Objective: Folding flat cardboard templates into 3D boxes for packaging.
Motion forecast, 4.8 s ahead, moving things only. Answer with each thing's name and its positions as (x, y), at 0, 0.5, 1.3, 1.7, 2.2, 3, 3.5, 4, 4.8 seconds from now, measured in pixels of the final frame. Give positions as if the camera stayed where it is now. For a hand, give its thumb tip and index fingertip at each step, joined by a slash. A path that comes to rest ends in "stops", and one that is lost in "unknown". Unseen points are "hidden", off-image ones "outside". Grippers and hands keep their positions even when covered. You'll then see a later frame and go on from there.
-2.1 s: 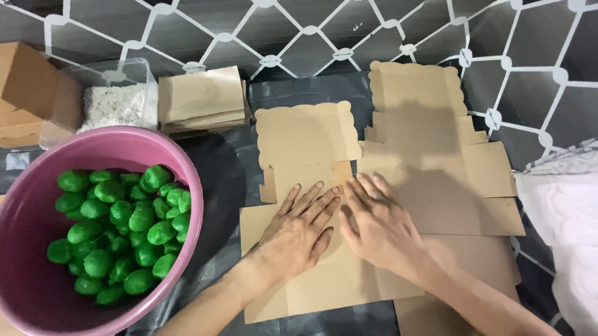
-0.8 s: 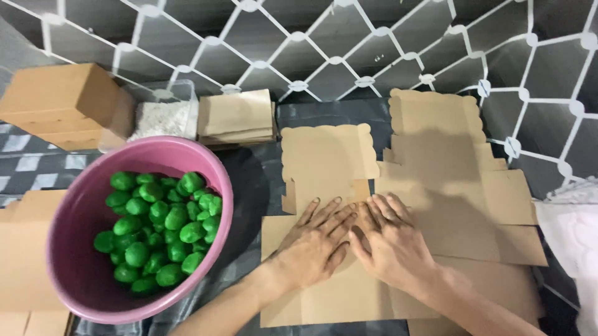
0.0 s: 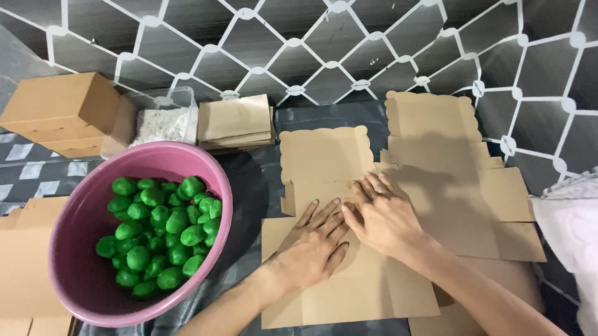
left hand: (348, 249)/(350, 219) (347, 248)/(352, 219) (347, 246)/(341, 212) (347, 245)/(342, 212) (346, 246)/(343, 216) (346, 247)/(343, 215) (360, 228)/(350, 198) (368, 212)/(357, 179) (366, 212)/(354, 181)
right hand: (345, 207)/(354, 182) (342, 206)/(351, 183) (355, 225)/(351, 207) (378, 205)/(379, 203) (380, 193)/(377, 175) (345, 170)/(349, 146) (354, 177)/(352, 161) (354, 158)/(349, 146) (351, 176)/(349, 152)

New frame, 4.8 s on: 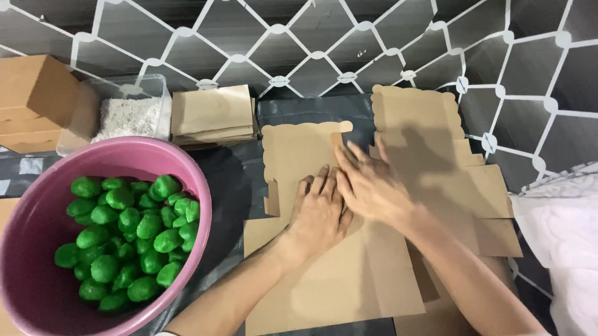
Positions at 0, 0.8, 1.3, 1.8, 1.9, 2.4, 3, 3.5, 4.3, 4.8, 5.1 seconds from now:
left hand: (354, 212)/(341, 180) (353, 214)/(342, 180) (353, 214)/(342, 181) (356, 212)/(340, 184) (353, 215)/(340, 183) (356, 212)/(340, 183) (355, 212)/(340, 184) (354, 212)/(343, 181) (322, 199)/(288, 162) (308, 196)/(296, 162) (312, 198)/(306, 173)
right hand: (338, 175)/(336, 150) (344, 192)/(334, 165) (338, 194)/(331, 167) (335, 169)/(330, 144) (338, 188)/(334, 164) (335, 168)/(331, 145) (330, 160)/(326, 138) (333, 155)/(328, 136) (340, 183)/(342, 168) (352, 169)/(353, 164) (355, 174)/(344, 160)

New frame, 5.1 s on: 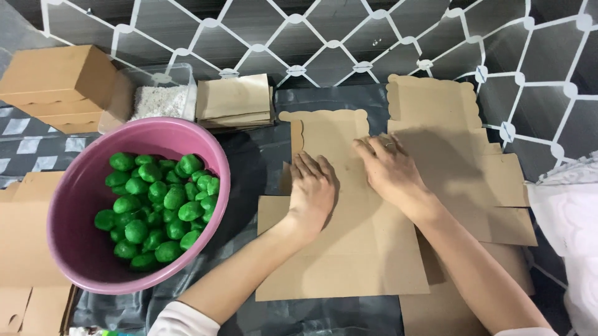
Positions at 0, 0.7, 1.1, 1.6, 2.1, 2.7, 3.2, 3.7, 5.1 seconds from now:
left hand: (323, 181)/(318, 158) (319, 179)/(312, 167) (315, 181)/(312, 169) (318, 184)/(312, 173) (323, 187)/(315, 177) (322, 186)/(315, 176) (326, 186)/(314, 176) (324, 187)/(314, 176) (333, 200)/(317, 177)
right hand: (365, 159)/(355, 146) (313, 144)/(307, 147) (326, 141)/(299, 132) (327, 154)/(318, 153) (326, 154)/(315, 163) (328, 155)/(317, 160) (328, 162)/(319, 166) (332, 159)/(294, 153) (374, 169)/(390, 180)

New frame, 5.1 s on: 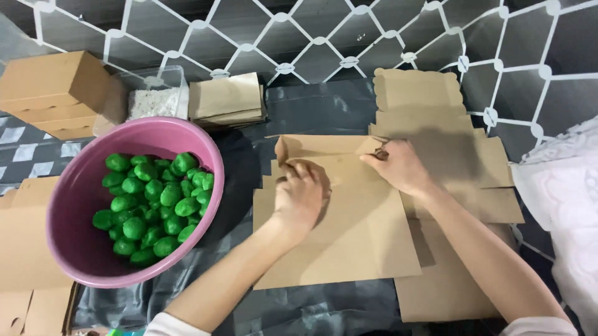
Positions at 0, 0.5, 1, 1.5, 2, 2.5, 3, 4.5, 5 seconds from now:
left hand: (326, 190)/(309, 170) (308, 225)/(316, 210) (359, 239)/(335, 192) (356, 235)/(335, 191) (352, 236)/(332, 190) (351, 239)/(333, 193) (352, 238)/(333, 192) (353, 236)/(334, 189) (347, 227)/(357, 213)
right hand: (363, 159)/(380, 168) (386, 170)/(353, 166) (328, 170)/(315, 160) (333, 168)/(314, 155) (308, 168)/(288, 163) (294, 171)/(274, 170) (357, 160)/(341, 148) (356, 195)/(344, 155) (365, 168)/(354, 162)

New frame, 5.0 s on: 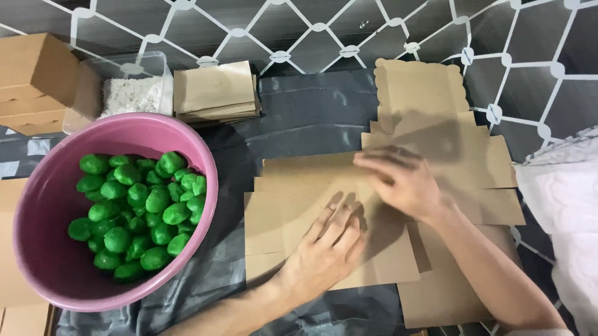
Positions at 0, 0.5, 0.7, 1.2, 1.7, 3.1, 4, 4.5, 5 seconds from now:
flat brown cardboard box template: (325, 208) (325, 206) (325, 225) (328, 242) (324, 247) (311, 240) (322, 198) (321, 201) (318, 197)
left hand: (352, 237)/(362, 222) (355, 250)/(346, 219) (353, 264)/(346, 226) (371, 309)/(350, 299) (365, 307)/(351, 293) (340, 324)/(345, 319) (351, 242)/(336, 195) (356, 247)/(335, 192) (322, 209)/(285, 158)
right hand: (368, 171)/(357, 166) (400, 162)/(422, 181) (397, 213)/(373, 215) (321, 241)/(310, 196) (326, 213)/(315, 189) (383, 233)/(344, 217) (369, 177)/(365, 144) (348, 199)/(339, 169) (337, 201)/(341, 172)

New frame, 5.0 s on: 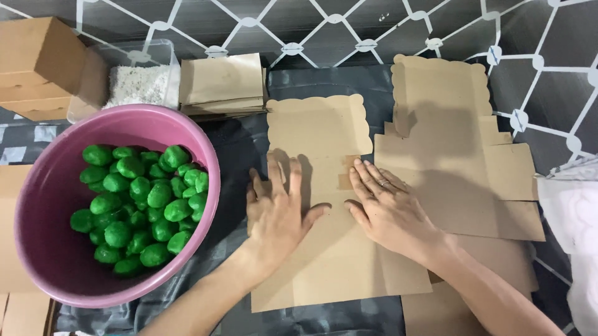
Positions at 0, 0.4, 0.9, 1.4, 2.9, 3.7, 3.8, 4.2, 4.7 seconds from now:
left hand: (330, 214)/(295, 159) (317, 205)/(308, 161) (343, 224)/(345, 191) (344, 225)/(344, 192) (344, 213)/(338, 187) (354, 168)/(348, 140) (355, 167)/(346, 143) (353, 167)/(344, 142) (350, 173)/(346, 140)
right hand: (347, 206)/(353, 176) (345, 205)/(355, 175) (355, 213)/(358, 186) (351, 215)/(355, 190) (350, 162)/(345, 137) (357, 167)/(349, 143) (359, 162)/(353, 137) (344, 129)/(344, 114) (343, 162)/(349, 139)

